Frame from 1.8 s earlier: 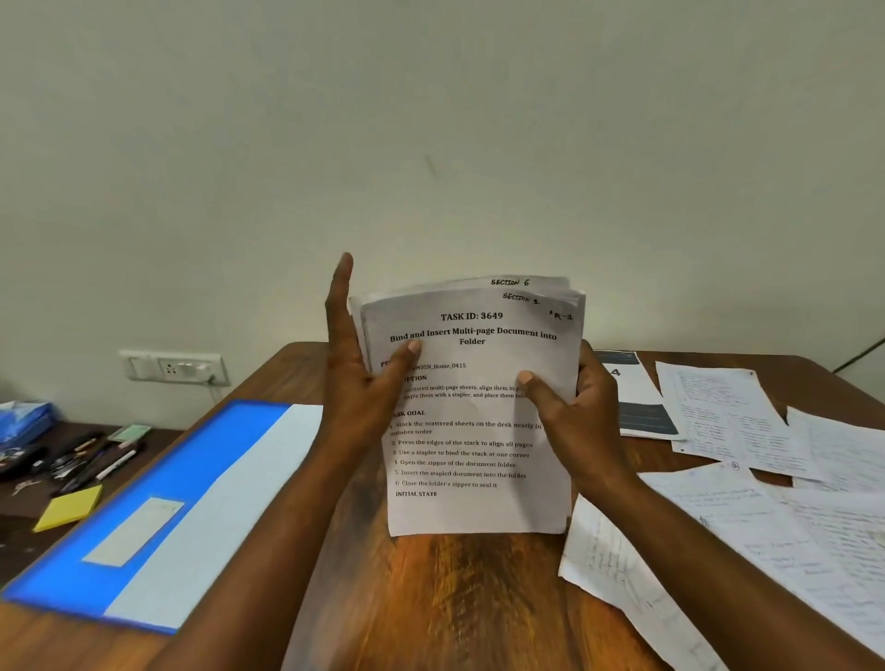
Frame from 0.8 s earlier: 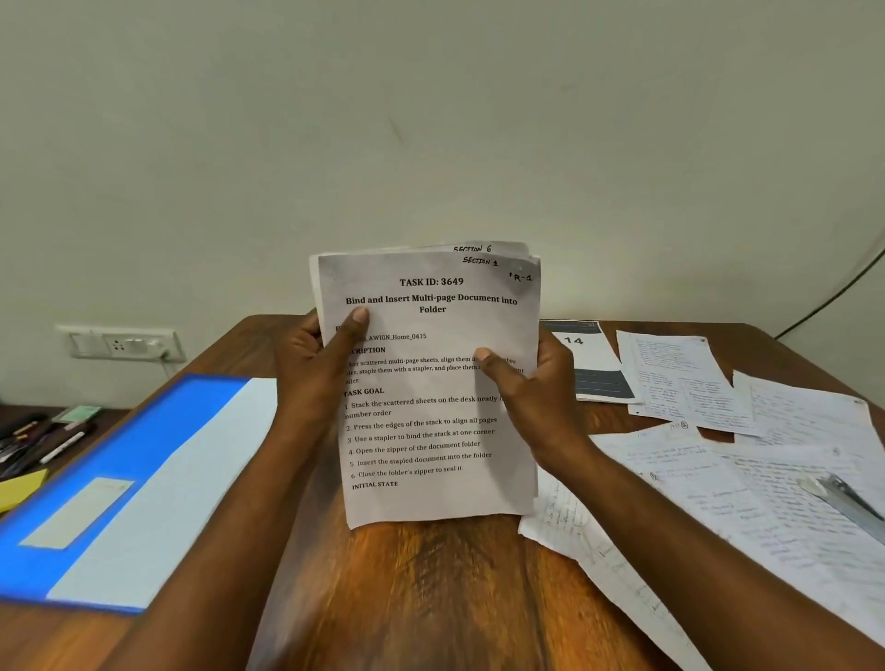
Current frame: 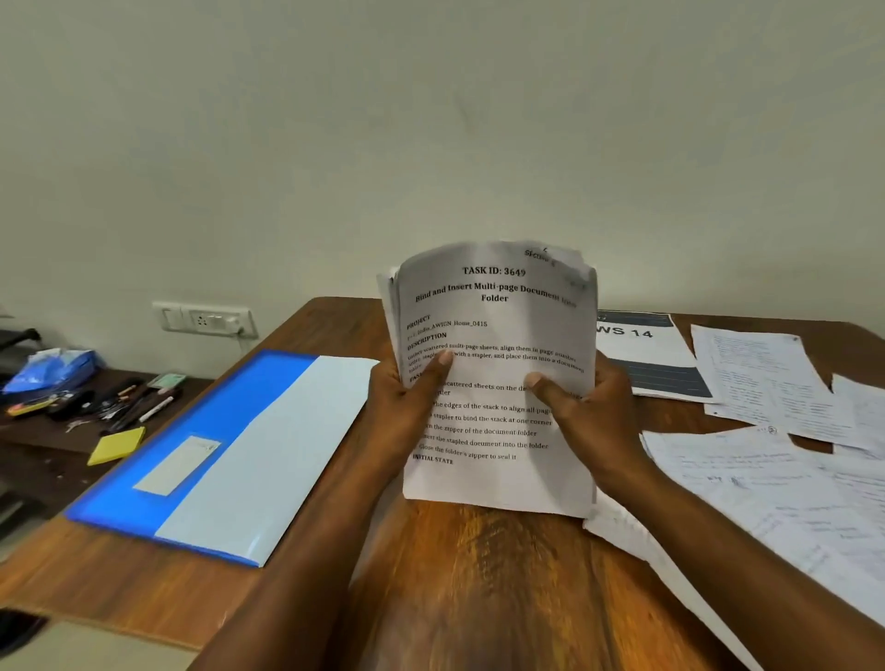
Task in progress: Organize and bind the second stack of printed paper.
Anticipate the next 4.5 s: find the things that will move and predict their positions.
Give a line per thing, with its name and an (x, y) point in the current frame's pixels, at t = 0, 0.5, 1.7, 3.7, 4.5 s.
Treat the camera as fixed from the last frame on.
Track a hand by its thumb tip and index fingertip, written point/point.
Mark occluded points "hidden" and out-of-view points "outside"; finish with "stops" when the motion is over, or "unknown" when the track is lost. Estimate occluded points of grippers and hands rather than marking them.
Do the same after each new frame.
stack of printed paper: (495, 380) (495, 357) (520, 358) hidden (511, 413)
left hand: (446, 353)/(447, 350) (448, 385)/(445, 373) (481, 429)/(473, 397) unknown
right hand: (530, 372)/(548, 358) (528, 396)/(542, 376) (564, 415)/(571, 392) (618, 458)/(622, 433) outside

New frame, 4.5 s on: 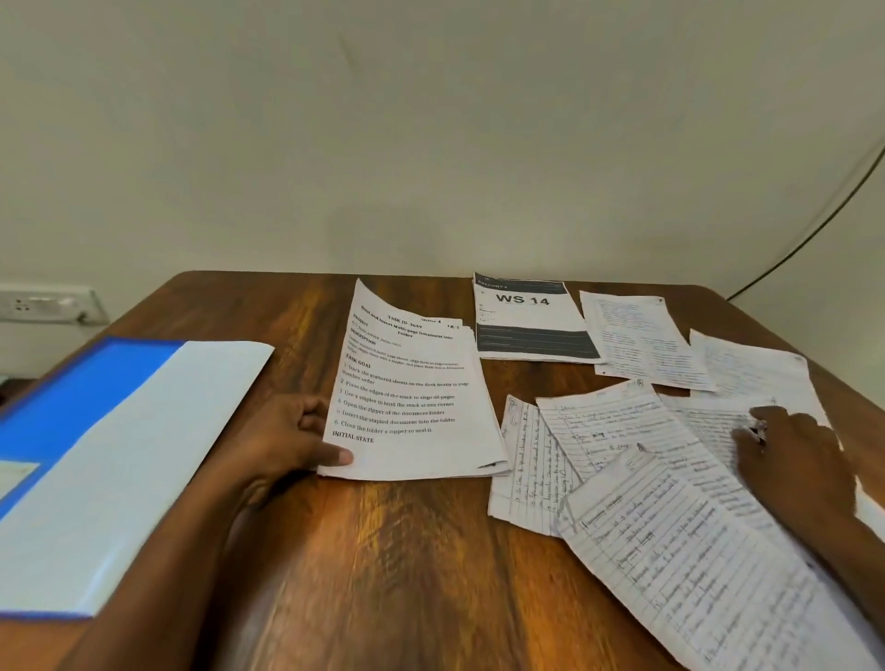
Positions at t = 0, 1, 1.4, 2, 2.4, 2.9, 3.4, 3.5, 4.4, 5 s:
stack of printed paper: (411, 394) (376, 468) (375, 470) (378, 461) (382, 454) (385, 472) (370, 468) (374, 463) (448, 467) (450, 485)
left hand: (356, 462)/(351, 421) (244, 497)/(284, 451) (357, 622)/(370, 509) (353, 560)/(349, 551) (377, 577)/(379, 530) (438, 369)/(424, 396) (411, 363)/(410, 379) (394, 349)/(391, 353) (401, 375)/(403, 364) (421, 391)/(423, 380)
right hand: (749, 442)/(765, 430) (442, 534)/(417, 485) (439, 518)/(423, 490) (438, 496)/(429, 479) (458, 403)/(475, 376) (448, 402)/(454, 387) (437, 401)/(438, 385) (449, 389)/(450, 372) (480, 371)/(493, 337) (442, 387)/(451, 376)

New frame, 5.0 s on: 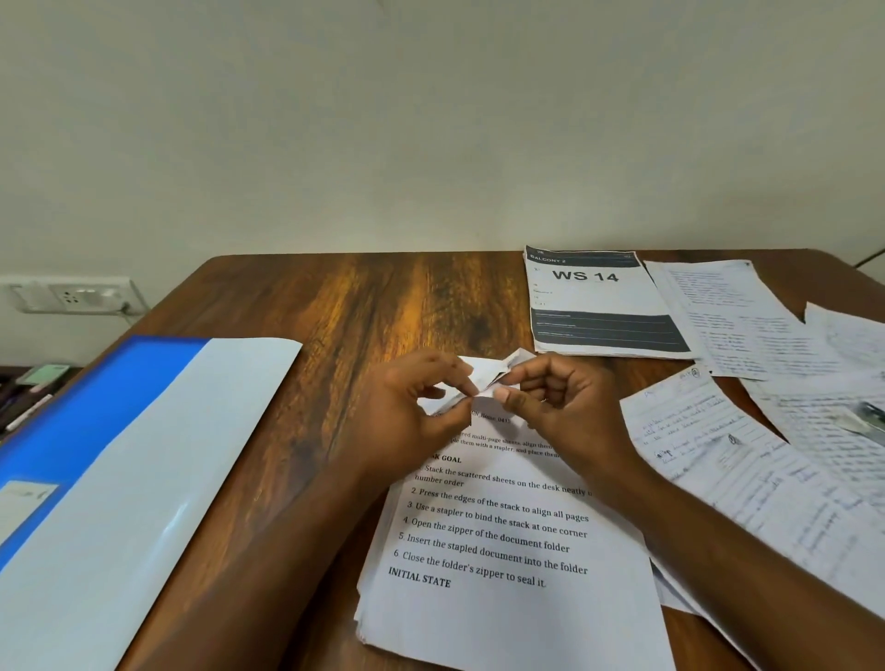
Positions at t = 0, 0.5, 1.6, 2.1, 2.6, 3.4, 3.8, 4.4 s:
stack of printed paper: (509, 523) (517, 531) (523, 541) (521, 540) (525, 540) (519, 534) (511, 531) (511, 508)
left hand: (470, 402)/(471, 389) (491, 405)/(485, 394) (487, 400)/(487, 398) (482, 397)/(487, 400) (482, 384)/(482, 397) (487, 412)/(485, 393) (481, 413)/(475, 403) (443, 391)/(432, 377)
right hand: (495, 396)/(506, 383) (501, 390)/(509, 388) (491, 402)/(502, 403) (501, 415)/(500, 398) (492, 403)/(506, 365) (511, 389)/(515, 380) (519, 376)/(526, 362) (451, 480)/(458, 381)

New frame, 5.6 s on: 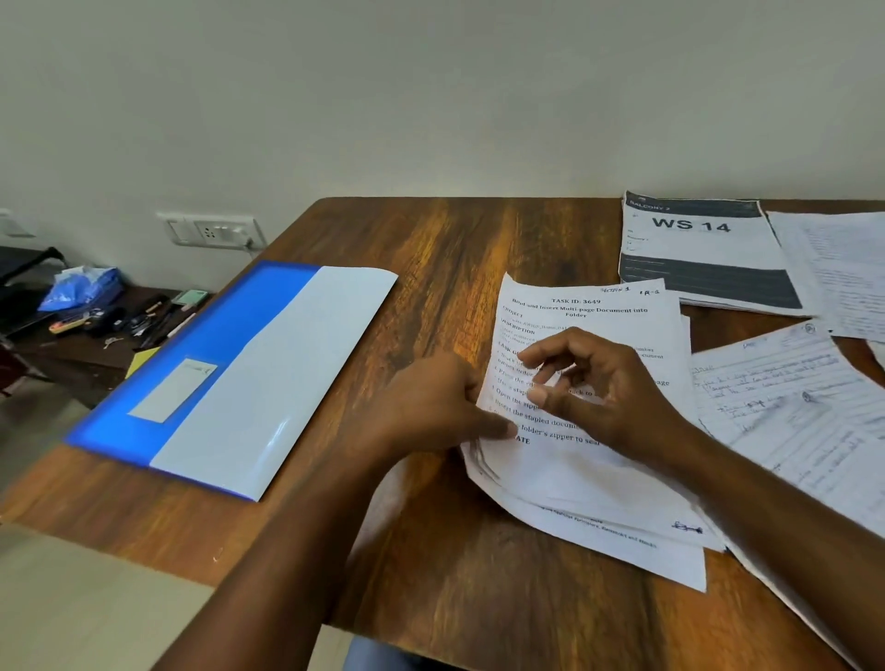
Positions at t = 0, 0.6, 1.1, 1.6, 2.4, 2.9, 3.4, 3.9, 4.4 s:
stack of printed paper: (588, 422) (604, 425) (601, 422) (602, 424) (602, 425) (600, 424) (601, 421) (592, 411) (563, 298)
left hand: (511, 422)/(486, 422) (507, 399)/(515, 404) (543, 452)/(503, 446) (511, 444)/(493, 445) (499, 458)/(498, 407) (514, 462)/(493, 415) (497, 465)/(491, 421) (505, 426)/(483, 402) (462, 373)/(459, 359)
right hand: (533, 392)/(529, 360) (530, 407)/(522, 380) (515, 440)/(510, 402) (515, 437)/(511, 402) (505, 467)/(502, 415) (518, 442)/(503, 412) (513, 450)/(504, 418) (631, 354)/(705, 322) (638, 285)/(666, 293)

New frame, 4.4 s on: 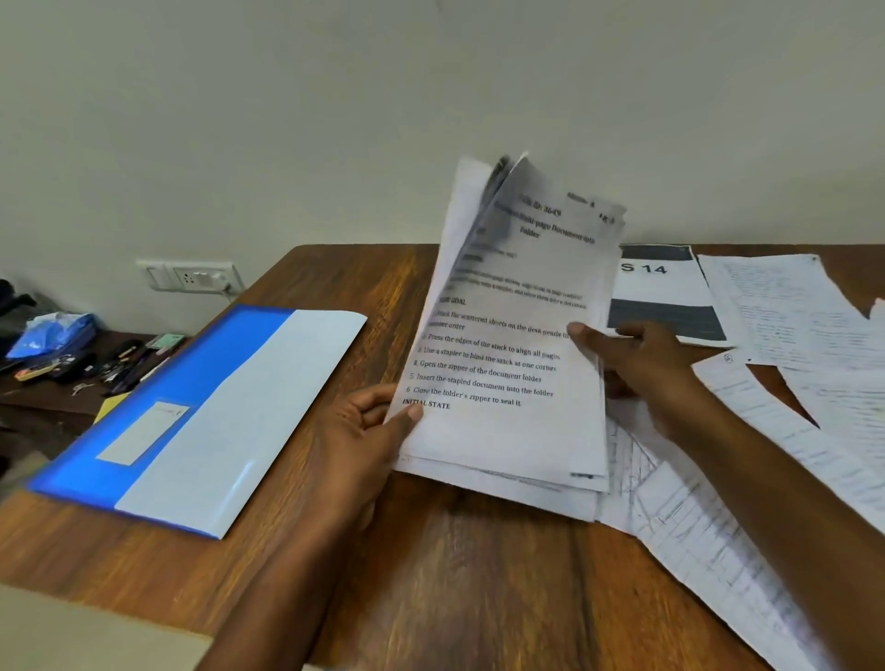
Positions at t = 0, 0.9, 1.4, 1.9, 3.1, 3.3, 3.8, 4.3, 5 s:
stack of printed paper: (509, 339) (473, 300) (496, 302) (508, 353) (480, 337) (476, 330) (462, 364) (447, 400) (439, 411)
left hand: (419, 409)/(416, 396) (433, 387)/(428, 355) (412, 400)/(420, 376) (381, 363)/(392, 344) (418, 391)/(397, 347) (414, 396)/(395, 356) (443, 459)/(424, 414) (588, 449)/(558, 351) (563, 426)/(568, 412)
right hand: (571, 327)/(603, 332) (526, 315)/(536, 290) (551, 323)/(557, 298) (586, 316)/(575, 280) (547, 370)/(565, 336) (551, 373)/(565, 340) (587, 352)/(591, 346) (571, 390)/(574, 389) (595, 392)/(594, 395)

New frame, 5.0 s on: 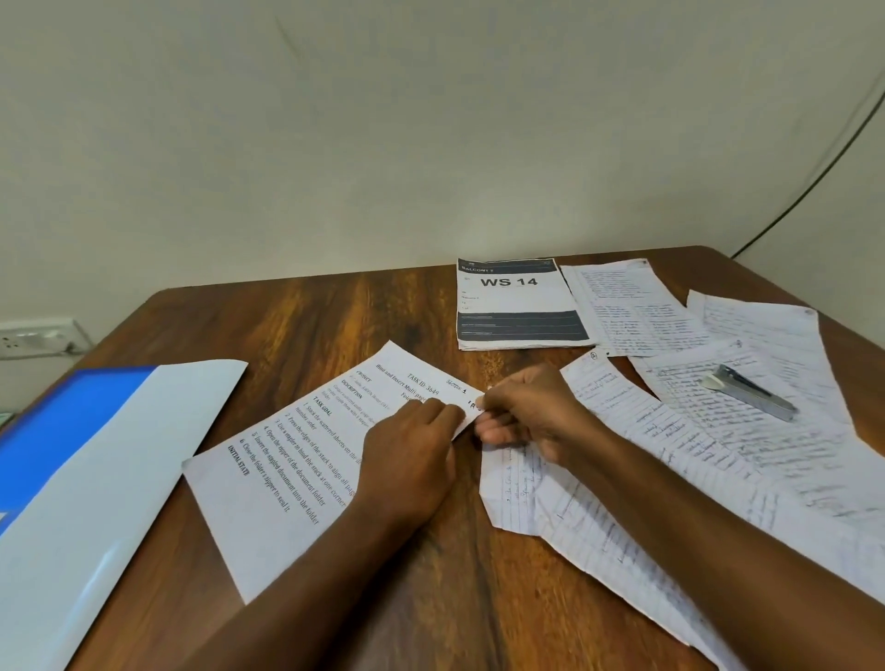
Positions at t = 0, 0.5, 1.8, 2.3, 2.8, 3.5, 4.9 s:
stack of printed paper: (329, 454) (329, 465) (316, 473) stops
small metal stapler: (752, 393) (752, 393) (515, 443) (480, 437) (474, 439) (495, 446) hidden
left hand: (455, 444)/(458, 429) (472, 452)/(468, 446) (452, 455)/(451, 446) (455, 451)/(449, 447) (461, 445)/(455, 441) (452, 460)/(442, 463) (452, 453)/(441, 451)
right hand: (481, 405)/(481, 409) (565, 381)/(574, 382) (506, 420)/(506, 439) (468, 409)/(477, 432) (448, 399)/(463, 428) (464, 414)/(474, 434) (620, 386)/(676, 370)

